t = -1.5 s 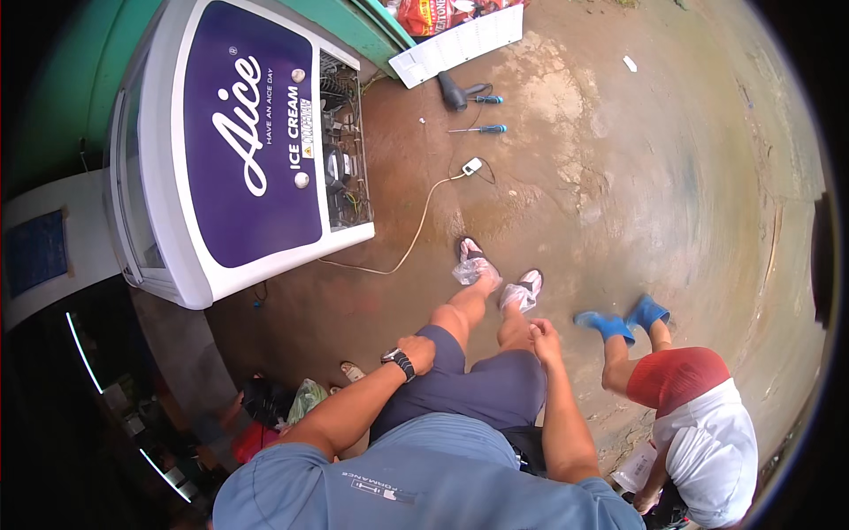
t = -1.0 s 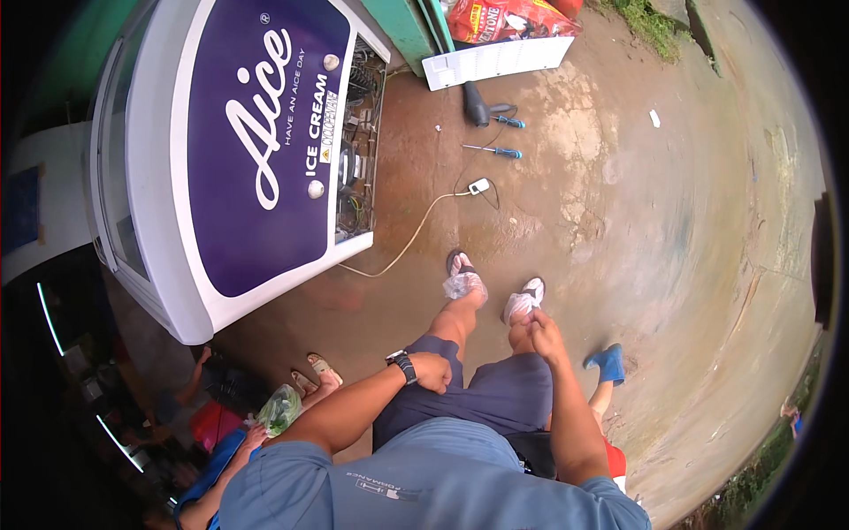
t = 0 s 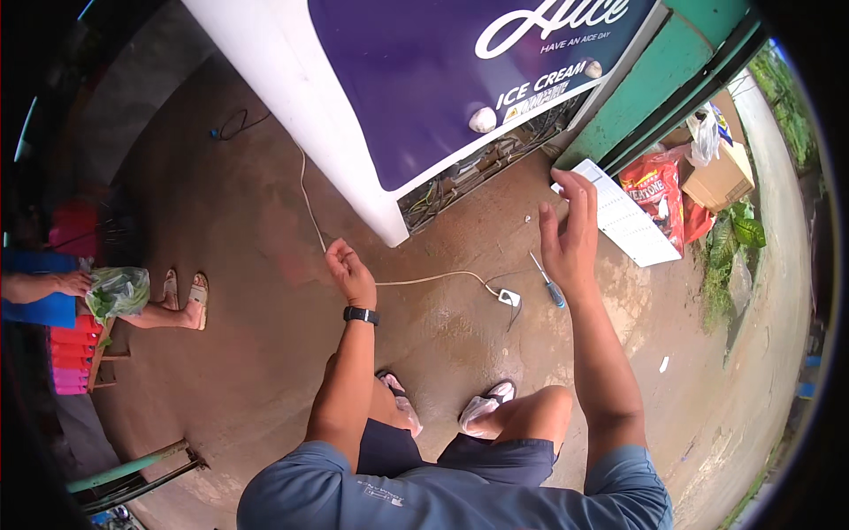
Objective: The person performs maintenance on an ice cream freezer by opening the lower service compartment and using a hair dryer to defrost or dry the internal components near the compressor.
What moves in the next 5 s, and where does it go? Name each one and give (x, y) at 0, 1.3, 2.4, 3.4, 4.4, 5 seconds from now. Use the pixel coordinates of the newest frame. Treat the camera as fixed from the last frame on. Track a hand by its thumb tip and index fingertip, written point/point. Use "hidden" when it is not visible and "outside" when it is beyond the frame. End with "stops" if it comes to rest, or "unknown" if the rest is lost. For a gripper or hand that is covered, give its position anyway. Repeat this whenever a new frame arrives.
left hand: (350, 250)/(343, 242) (357, 213)/(346, 188) (362, 222)/(336, 188) (389, 233)/(333, 192) (343, 226)/(330, 191) (345, 220)/(334, 190)
right hand: (550, 203)/(557, 174) (369, 177)/(374, 116) (471, 166)/(504, 105) (509, 292)/(519, 282) (473, 187)/(467, 150) (469, 184)/(465, 149)

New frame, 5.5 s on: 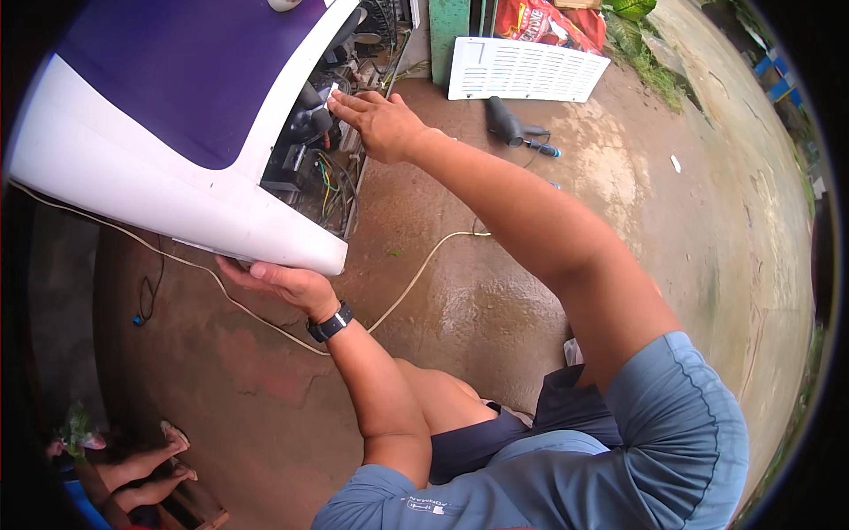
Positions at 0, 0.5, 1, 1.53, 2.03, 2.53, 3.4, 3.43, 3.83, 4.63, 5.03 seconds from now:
left hand: (252, 267)/(223, 250) (252, 270)/(221, 254) (252, 266)/(221, 255) (237, 282)/(211, 255) (226, 293)/(223, 264) (219, 294)/(215, 273) (224, 294)/(214, 263) stops
right hand: (367, 136)/(332, 101) (367, 138)/(333, 102) (372, 139)/(334, 103) (361, 140)/(330, 106) (354, 142)/(328, 108) (361, 144)/(331, 106) (376, 79)/(366, 56) (375, 81)/(365, 58) (376, 92)/(363, 63) stops

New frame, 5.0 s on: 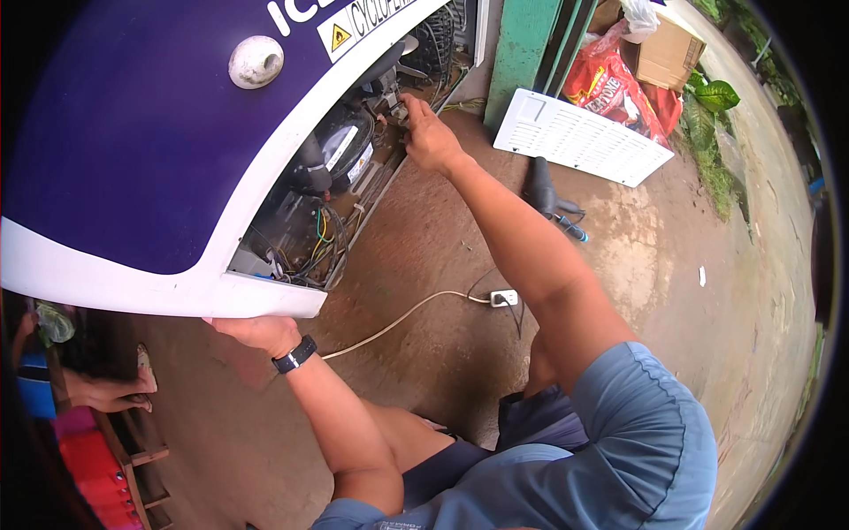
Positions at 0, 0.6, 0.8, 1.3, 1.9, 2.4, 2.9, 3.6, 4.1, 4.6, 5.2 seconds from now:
left hand: (205, 314)/(202, 277) (205, 313)/(201, 278) (206, 312)/(201, 276) (207, 309)/(202, 276) (207, 310)/(205, 272) (207, 310)/(202, 273) (206, 308)/(202, 272) (206, 307)/(206, 273) (207, 308)/(208, 275) (205, 311)/(213, 272) (205, 308)/(220, 280)
right hand: (411, 135)/(404, 97) (412, 133)/(406, 97) (411, 132)/(405, 96) (410, 132)/(406, 96) (410, 130)/(405, 95) (411, 131)/(406, 95) (409, 131)/(405, 95) (361, 215)/(332, 176) (369, 217)/(348, 178) (445, 296)/(441, 287) (443, 320)/(441, 319)

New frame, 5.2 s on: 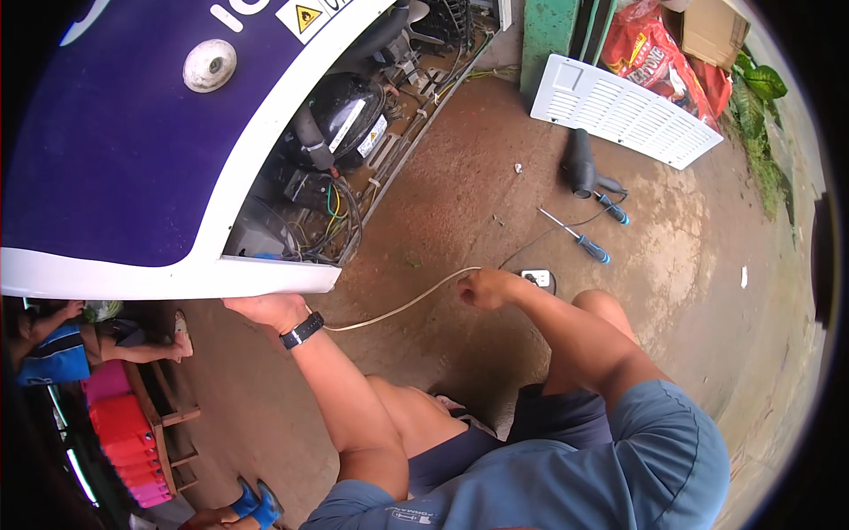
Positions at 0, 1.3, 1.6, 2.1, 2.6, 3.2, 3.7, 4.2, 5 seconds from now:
black hair dryer: (580, 166) (580, 166) (580, 166) (580, 166) (580, 166) (580, 166) (580, 166) (580, 166) (587, 137)
right hand: (467, 299)/(467, 297) (470, 298)/(469, 295) (471, 297)/(471, 295) (471, 296)/(471, 293) (504, 263)/(501, 258) (521, 236)/(519, 215) (496, 273)/(492, 262) (611, 190)/(613, 174) (579, 172)/(579, 175)

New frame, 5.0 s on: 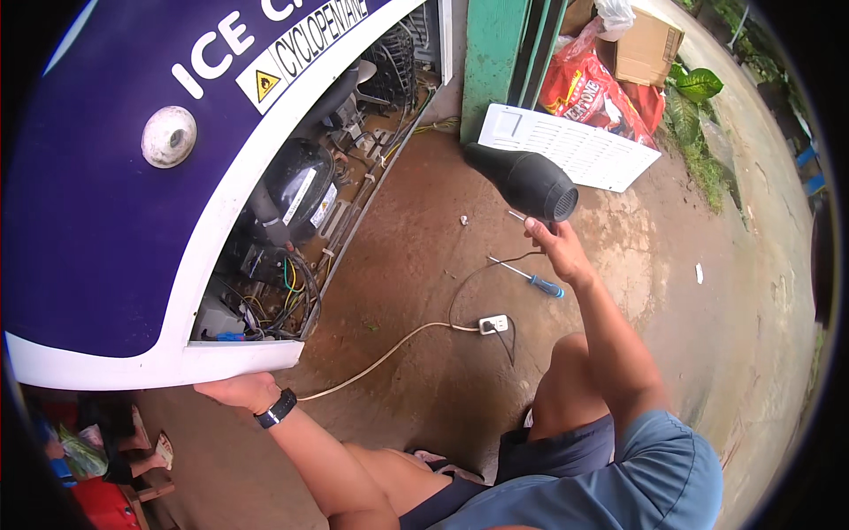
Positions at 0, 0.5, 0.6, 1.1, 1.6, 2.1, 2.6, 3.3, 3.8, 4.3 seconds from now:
black hair dryer: (533, 184) (482, 176) (485, 174) (500, 159) (439, 211) (452, 201) (460, 195) (470, 189) (469, 186) (485, 183)
left hand: (191, 367)/(198, 338) (189, 366)/(194, 340) (190, 364)/(195, 338) (187, 369)/(190, 339) (187, 365)/(189, 338) (193, 364)/(193, 341) (198, 362)/(198, 340) (195, 360)/(200, 341) outside/(278, 498) unknown
right hand: (527, 220)/(528, 222) (456, 227)/(453, 225) (464, 218)/(458, 219) (491, 205)/(475, 201) (447, 246)/(449, 214) (456, 244)/(454, 214) (459, 236)/(456, 213) (462, 227)/(463, 208) (463, 226)/(463, 211) (471, 227)/(469, 209)

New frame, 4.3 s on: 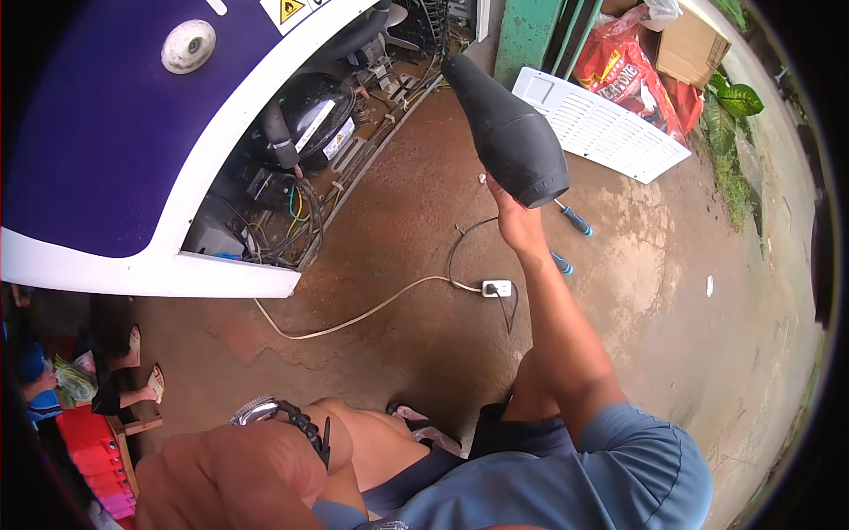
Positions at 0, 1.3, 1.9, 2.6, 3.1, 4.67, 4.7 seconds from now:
black hair dryer: (512, 140) (486, 160) (485, 155) (458, 169) (479, 142) (409, 242) (406, 246)
left hand: outside (95, 309)/(86, 308) (122, 294)/(107, 278) (125, 292)/(118, 265) (169, 284)/(156, 261) (184, 288)/(177, 251) (183, 288)/(177, 251)
right hand: (491, 179)/(492, 162) (475, 198)/(477, 177) (471, 190)/(470, 175) (459, 201)/(460, 175) (462, 184)/(461, 165) (420, 267)/(421, 233) (419, 270)/(419, 236)

